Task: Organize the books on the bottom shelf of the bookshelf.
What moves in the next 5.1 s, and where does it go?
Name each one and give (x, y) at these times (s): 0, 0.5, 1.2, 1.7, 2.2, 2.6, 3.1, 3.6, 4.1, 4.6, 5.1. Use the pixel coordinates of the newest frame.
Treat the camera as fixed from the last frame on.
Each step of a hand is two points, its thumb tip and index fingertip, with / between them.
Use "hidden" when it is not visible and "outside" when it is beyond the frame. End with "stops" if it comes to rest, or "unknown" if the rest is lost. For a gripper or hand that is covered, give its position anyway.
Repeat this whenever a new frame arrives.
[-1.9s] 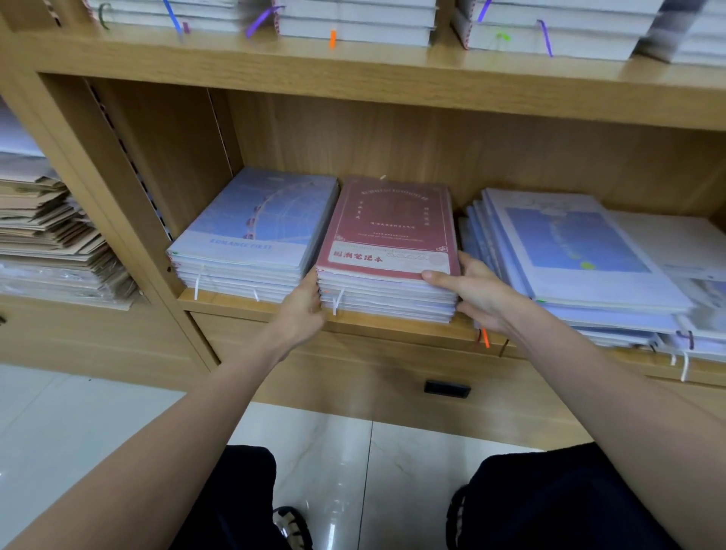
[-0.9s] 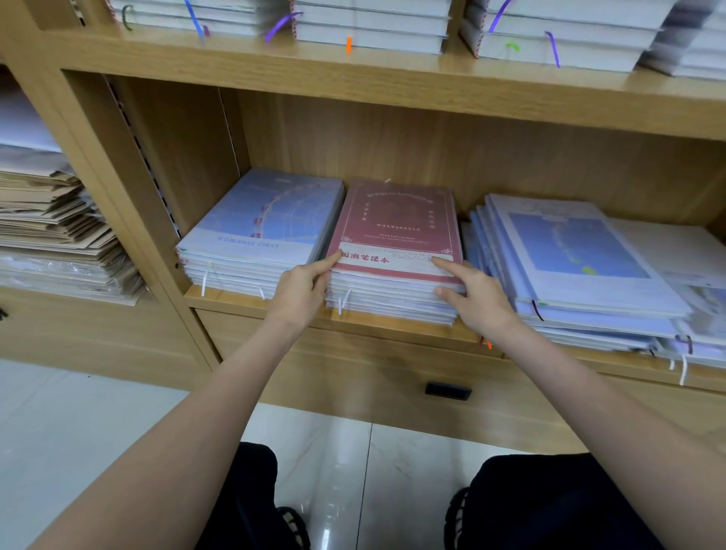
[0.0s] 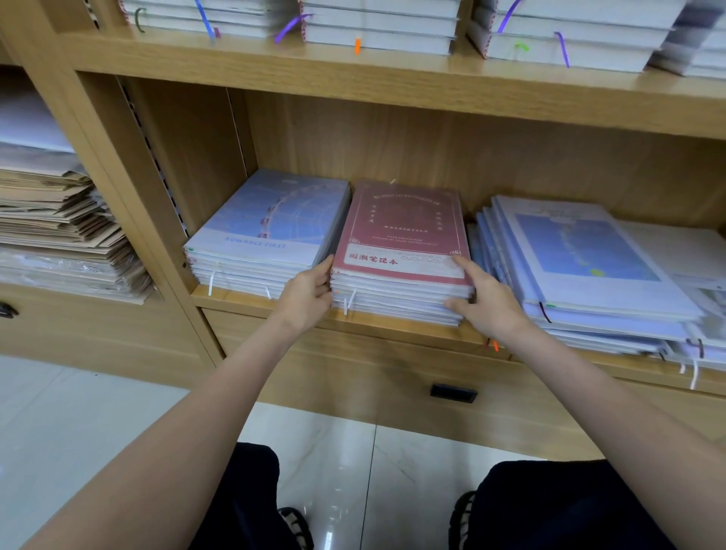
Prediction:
left hand: (327, 297)/(328, 255) (317, 304)/(332, 270) (335, 311)/(333, 269) (332, 310)/(337, 278) (334, 303)/(333, 291) (334, 304)/(336, 284) (322, 322)/(324, 290) (323, 309)/(326, 288) (329, 299)/(335, 296) (327, 302)/(331, 289) (330, 321)/(339, 292)
right hand: (445, 298)/(451, 250) (440, 310)/(456, 247) (453, 317)/(455, 248) (446, 320)/(460, 288) (447, 314)/(454, 297) (447, 318)/(450, 302) (440, 315)/(450, 296) (443, 316)/(449, 300) (444, 313)/(451, 297) (444, 316)/(454, 300) (444, 324)/(453, 296)

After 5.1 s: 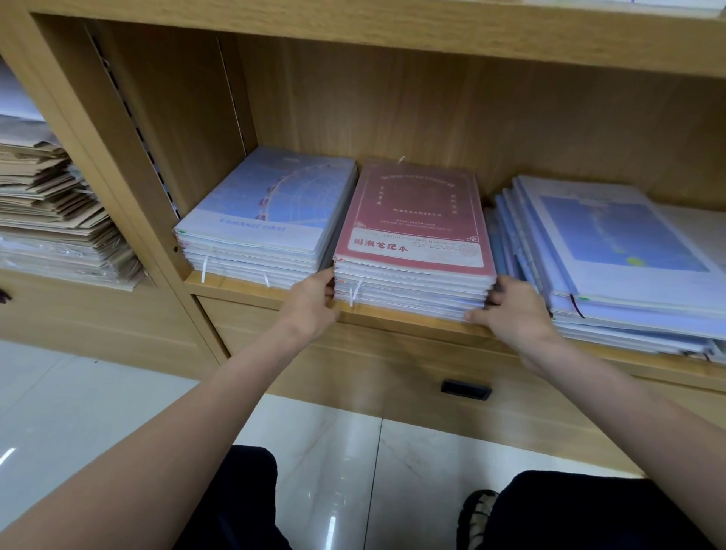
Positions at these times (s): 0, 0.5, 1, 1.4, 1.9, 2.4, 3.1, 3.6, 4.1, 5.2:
left hand: (334, 313)/(343, 281) (332, 315)/(348, 291) (332, 293)/(332, 271) (329, 294)/(336, 280) (327, 292)/(324, 261) (331, 294)/(333, 278) (332, 288)/(331, 293) (341, 290)/(344, 254) (331, 277)/(345, 264) (346, 313)/(347, 259)
right hand: (459, 317)/(470, 287) (458, 314)/(472, 283) (460, 313)/(470, 290) (457, 313)/(468, 287) (459, 308)/(473, 275) (464, 309)/(474, 276) (464, 308)/(469, 285) (453, 301)/(466, 270) (461, 298)/(469, 265) (450, 297)/(481, 237)

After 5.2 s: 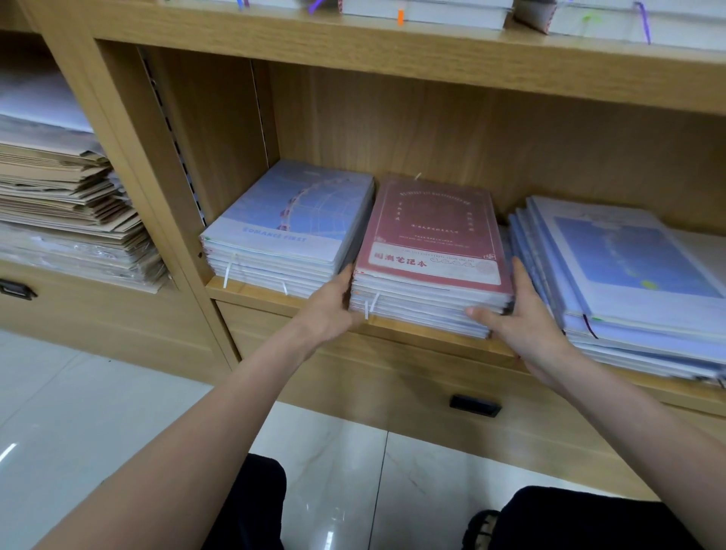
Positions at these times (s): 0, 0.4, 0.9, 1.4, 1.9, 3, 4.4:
stack of white notebooks with blue cover picture: (633, 277) (633, 277) (633, 277) (633, 277) (637, 277) (636, 278) (633, 302)
left hand: (361, 324)/(363, 271) (355, 334)/(349, 289) (360, 333)/(356, 285) (432, 304)/(428, 275) (592, 365)/(558, 275) (531, 359)/(518, 284) (527, 359)/(524, 301)
right hand: (464, 312)/(496, 255) (473, 333)/(510, 264) (473, 329)/(505, 260) (567, 321)/(616, 253) (687, 384)/outside (659, 385)/(702, 337) (682, 407)/(692, 348)

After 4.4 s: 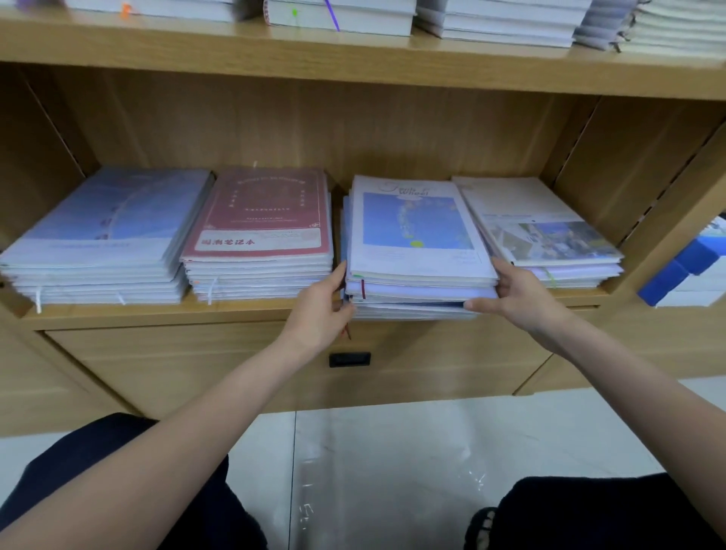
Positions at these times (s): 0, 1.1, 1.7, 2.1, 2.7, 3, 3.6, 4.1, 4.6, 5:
left hand: (353, 303)/(345, 257) (346, 281)/(346, 254) (347, 282)/(345, 262) (351, 303)/(349, 246) (356, 294)/(353, 239) (352, 301)/(352, 244) (343, 293)/(339, 250) (341, 292)/(348, 246) (355, 288)/(344, 249) (353, 291)/(348, 243)
right hand: (460, 308)/(466, 263) (454, 294)/(476, 245) (462, 290)/(480, 248) (457, 294)/(480, 245) (447, 297)/(473, 241) (449, 306)/(473, 244) (467, 295)/(479, 249) (475, 293)/(479, 254) (472, 292)/(478, 254) (468, 290)/(481, 246)

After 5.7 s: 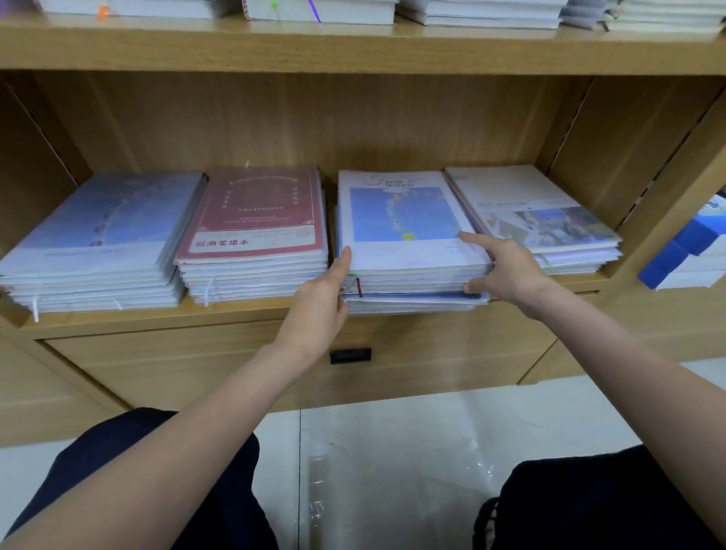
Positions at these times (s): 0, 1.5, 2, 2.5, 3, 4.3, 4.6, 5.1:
left hand: (342, 293)/(347, 238) (342, 325)/(346, 275) (337, 303)/(347, 267) (334, 297)/(348, 265) (339, 304)/(345, 271) (347, 289)/(350, 263) (346, 284)/(354, 249) (345, 306)/(345, 266)
right hand: (465, 283)/(461, 226) (459, 297)/(465, 241) (457, 289)/(465, 238) (463, 281)/(470, 232) (450, 314)/(462, 243) (453, 294)/(461, 228) (460, 294)/(467, 230) (443, 287)/(470, 224)

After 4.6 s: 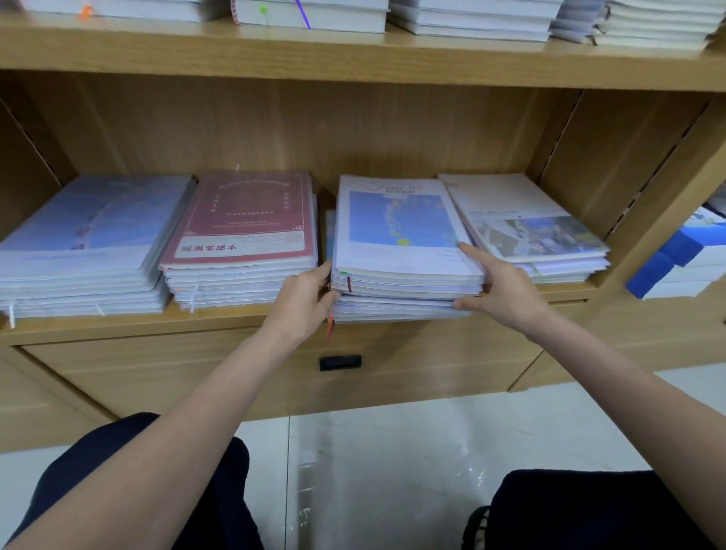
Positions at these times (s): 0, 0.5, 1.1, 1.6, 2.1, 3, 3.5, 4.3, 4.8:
stack of white notebooks with blue cover picture: (404, 238) (404, 238) (389, 237) stops
left hand: (335, 291)/(344, 256) (335, 314)/(335, 272) (338, 317)/(332, 274) (325, 298)/(327, 265) (323, 302)/(328, 262) (329, 308)/(330, 269) (333, 303)/(330, 266) (342, 316)/(325, 241) (337, 327)/(333, 254)
right hand: (450, 303)/(458, 239) (433, 296)/(461, 233) (431, 290)/(446, 227) (437, 289)/(452, 230) (434, 301)/(449, 232) (443, 303)/(449, 232) (434, 299)/(459, 230) (430, 299)/(455, 235) (432, 288)/(445, 239)

